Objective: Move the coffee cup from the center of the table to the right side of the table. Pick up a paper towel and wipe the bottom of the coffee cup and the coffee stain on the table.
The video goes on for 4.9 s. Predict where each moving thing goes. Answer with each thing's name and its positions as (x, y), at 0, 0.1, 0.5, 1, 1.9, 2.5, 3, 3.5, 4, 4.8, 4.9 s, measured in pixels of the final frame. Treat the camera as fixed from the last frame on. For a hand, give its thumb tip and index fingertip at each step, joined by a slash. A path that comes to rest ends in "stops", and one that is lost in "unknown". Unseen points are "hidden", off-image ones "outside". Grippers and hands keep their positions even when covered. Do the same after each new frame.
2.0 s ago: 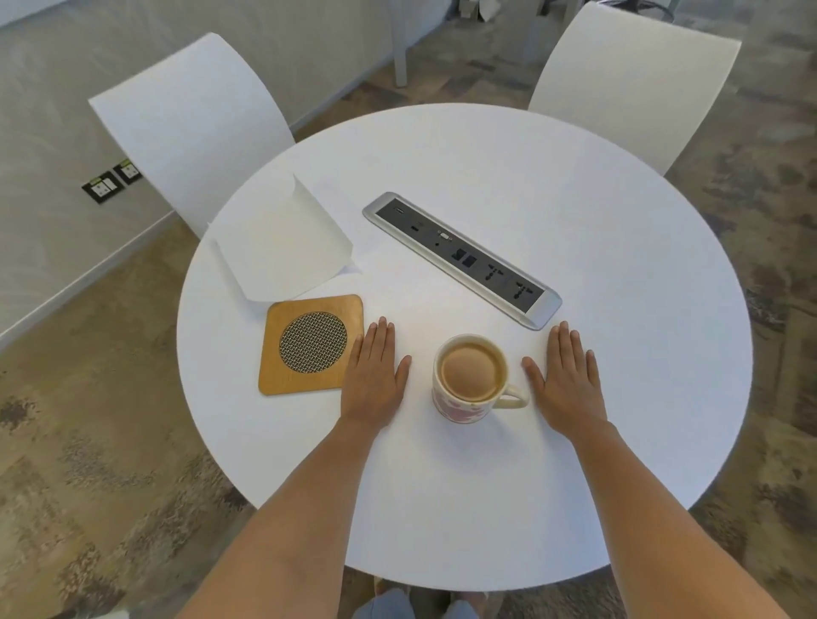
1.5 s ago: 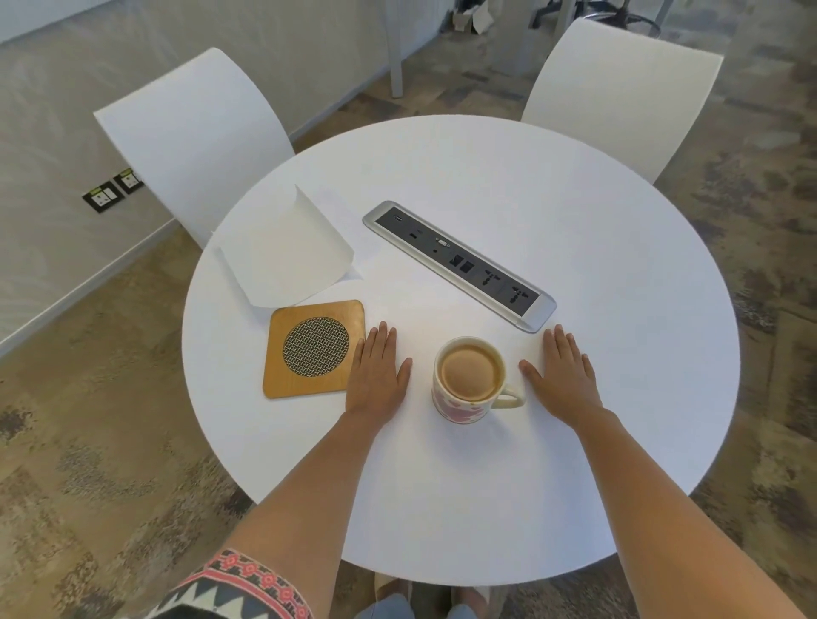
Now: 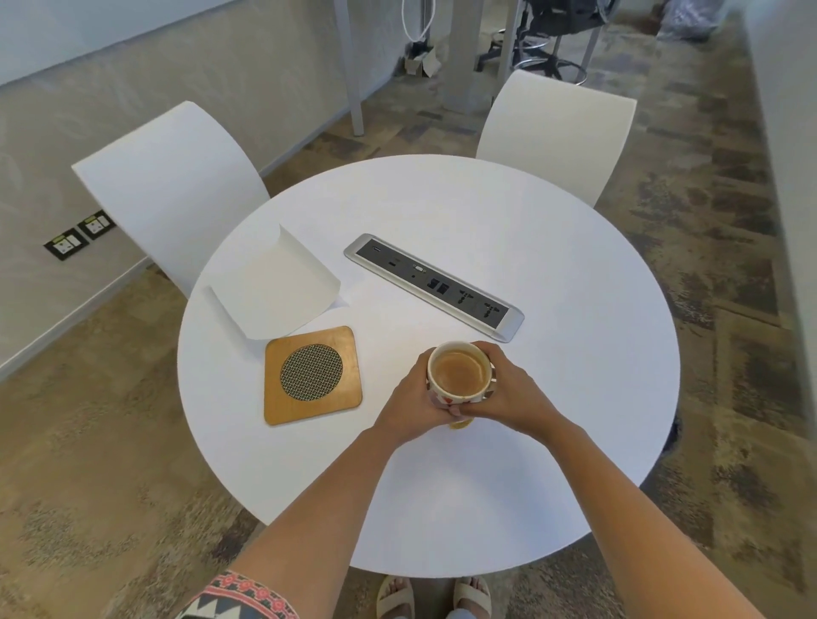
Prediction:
white mug with red hearts: (458, 378) (462, 366) (504, 283) (551, 233) (548, 254) stops
white paper towel: (273, 288) (273, 288) (273, 288) (273, 288) (273, 288) (273, 288) (273, 288) (273, 288) (272, 287) (330, 212) (347, 218)
left hand: (468, 415)/(454, 351) (472, 402)/(458, 337) (507, 320)/(495, 262) (562, 260)/(543, 214) (560, 277)/(541, 236) (518, 281)/(518, 246) (373, 242)/(379, 236) (242, 292)/(233, 276) (235, 300)/(242, 304) (317, 231)/(329, 250) (337, 232)/(339, 252)
right hand: (448, 412)/(463, 350) (452, 397)/(467, 337) (495, 312)/(512, 255) (550, 252)/(558, 206) (553, 263)/(557, 225) (548, 240)/(555, 218) (428, 214)/(428, 217) (320, 278)/(328, 257) (325, 277)/(316, 273) (332, 270)/(325, 253) (362, 242)/(355, 232)

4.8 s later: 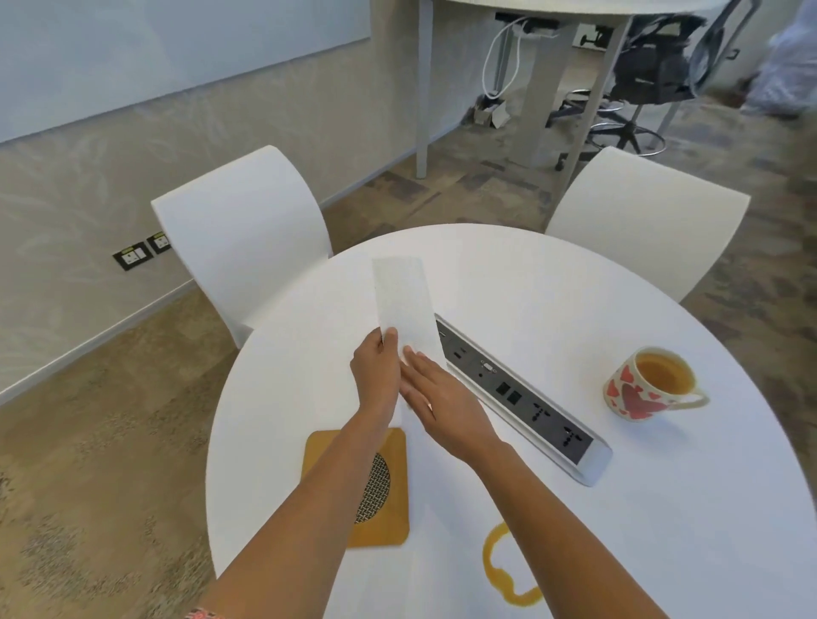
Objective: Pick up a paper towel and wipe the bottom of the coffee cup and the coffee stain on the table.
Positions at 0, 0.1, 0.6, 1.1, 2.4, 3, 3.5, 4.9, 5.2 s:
white mug with red hearts: (650, 384) (650, 384) (650, 384) (650, 384) (696, 337) (714, 334) (701, 326) (711, 329) (709, 324)
white paper towel: (407, 313) (426, 323) (593, 348) (757, 356) (690, 425) (673, 419) (672, 425) (652, 398) (662, 396)
left hand: (388, 328)/(399, 353) (409, 332)/(409, 358) (559, 335)/(562, 337) (664, 403)/(637, 340) (743, 360)/(697, 299) (770, 356)/(715, 291) (753, 349)/(704, 286) (770, 349)/(713, 285) (764, 343)/(710, 277)
right hand: (402, 386)/(393, 356) (442, 359)/(431, 339) (619, 317)/(609, 323) (790, 351)/(784, 332) (710, 408)/(702, 400) (679, 371)/(673, 365) (662, 385)/(652, 379) (690, 364)/(688, 358) (690, 351)/(672, 340)

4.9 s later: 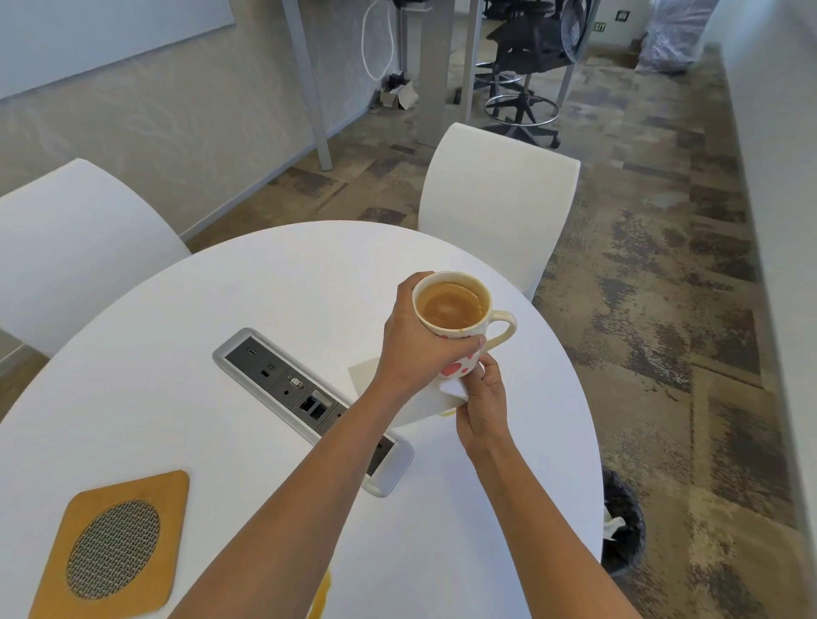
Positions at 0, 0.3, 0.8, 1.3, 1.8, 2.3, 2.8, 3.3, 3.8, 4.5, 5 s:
white mug with red hearts: (449, 322) (447, 317) (437, 314) (433, 332) (421, 320) (408, 317) (399, 320) (390, 317) (390, 315) (381, 312) (405, 320)
white paper towel: (421, 398) (417, 398) (419, 420) (456, 388) (473, 372) (457, 384) (486, 379) (473, 392) (466, 378) (451, 376) (458, 440)
left hand: (485, 340)/(439, 275) (482, 333)/(435, 268) (468, 327)/(426, 265) (464, 355)/(427, 288) (453, 343)/(412, 278) (438, 336)/(397, 278) (429, 337)/(388, 283) (419, 332)/(380, 282) (419, 332)/(382, 281) (409, 325)/(372, 279) (434, 335)/(397, 291)
right hand: (459, 355)/(462, 349) (441, 346)/(438, 333) (453, 369)/(466, 373) (488, 344)/(492, 330) (523, 381)/(507, 356) (474, 409)/(470, 375) (456, 378)/(467, 352) (443, 409)/(433, 382) (431, 386)/(433, 362) (428, 385)/(417, 365) (448, 464)/(428, 435)

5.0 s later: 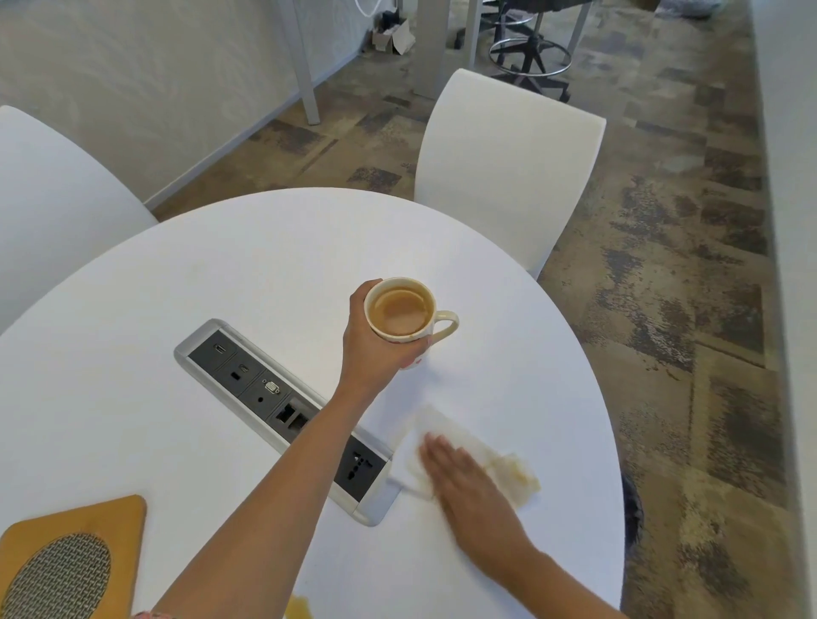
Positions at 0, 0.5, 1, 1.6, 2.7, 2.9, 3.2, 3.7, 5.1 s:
white mug with red hearts: (400, 320) (403, 328) (413, 337) stops
white paper towel: (460, 457) (498, 386) (531, 342) (533, 325) outside outside outside outside outside
left hand: (435, 342)/(390, 286) (438, 349)/(395, 295) (443, 362)/(400, 304) (433, 364)/(370, 308) (246, 568)/(246, 556) outside outside/(177, 610) outside outside/(178, 616)
right hand: (448, 485)/(425, 449) (484, 397)/(471, 365) (528, 333)/(525, 316) (552, 319)/(545, 297) outside outside outside/(272, 613) outside outside/(253, 596)

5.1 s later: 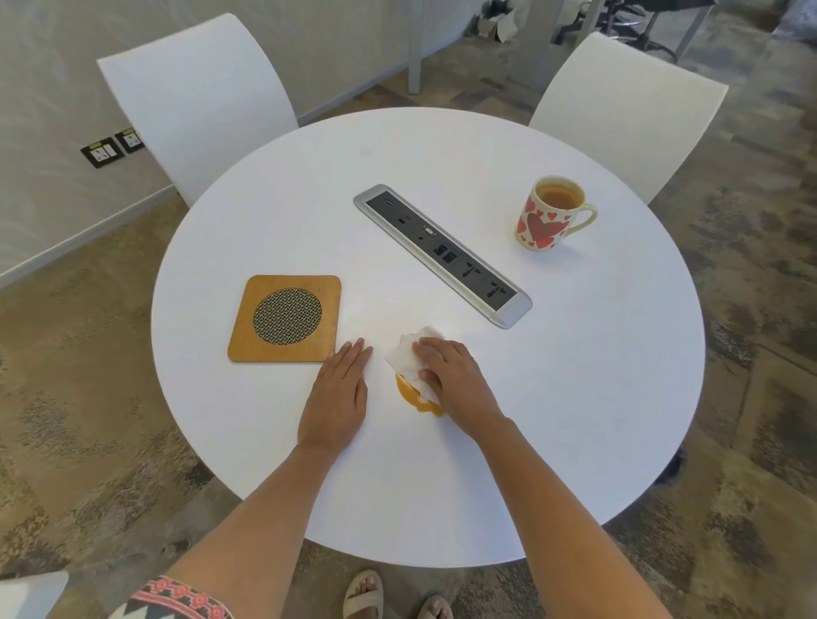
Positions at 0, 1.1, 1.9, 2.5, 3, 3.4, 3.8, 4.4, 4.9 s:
white paper towel: (414, 360) (386, 404) (444, 381) (443, 373) (422, 380) (384, 334) (438, 322) (505, 371) (431, 364)
right hand: (427, 370)/(419, 349) (398, 416)/(384, 400) (464, 382)/(439, 359) (460, 376)/(447, 355) (434, 398)/(427, 378) (389, 351)/(390, 331) (443, 343)/(432, 328) (508, 391)/(496, 369) (438, 381)/(427, 358)

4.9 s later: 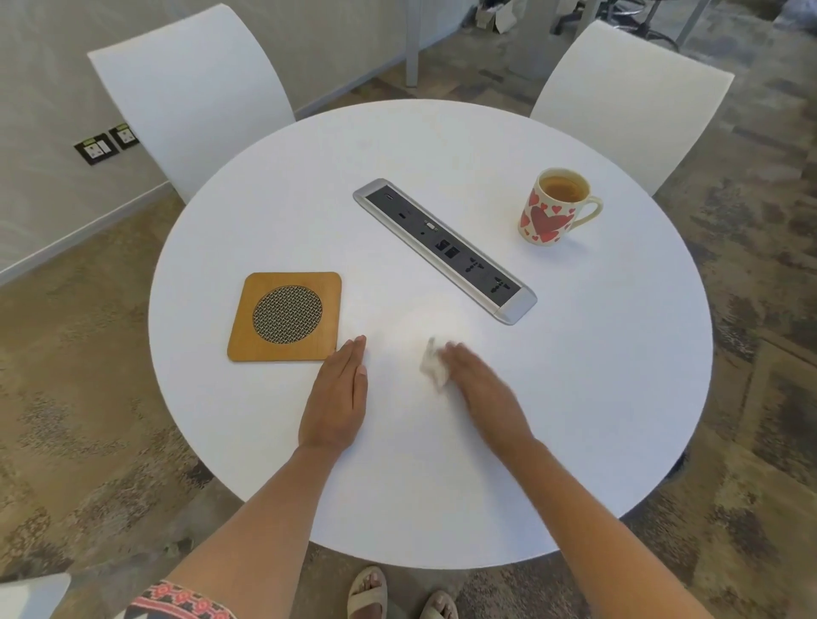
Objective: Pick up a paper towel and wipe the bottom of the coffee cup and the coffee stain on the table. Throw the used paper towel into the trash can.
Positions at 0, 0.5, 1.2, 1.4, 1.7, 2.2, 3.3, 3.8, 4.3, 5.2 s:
white paper towel: (435, 362) (413, 305) (474, 337) (559, 347) (526, 399) (469, 324) (372, 455) (536, 387) (462, 420) (527, 341)
left hand: (360, 366)/(361, 337) (361, 365)/(362, 335) (363, 367)/(357, 333) (362, 368)/(358, 333) (363, 369)/(359, 334) (364, 368)/(360, 334) (364, 368)/(360, 332) (365, 373)/(365, 340) (367, 372)/(367, 341) (509, 335)/(516, 323)
right hand: (443, 380)/(431, 357) (428, 325)/(415, 295) (487, 363)/(471, 341) (574, 389)/(559, 351) (538, 452)/(532, 398) (484, 349)/(472, 314) (402, 468)/(371, 452) (554, 421)/(542, 383) (454, 477)/(459, 433) (538, 353)/(539, 329)

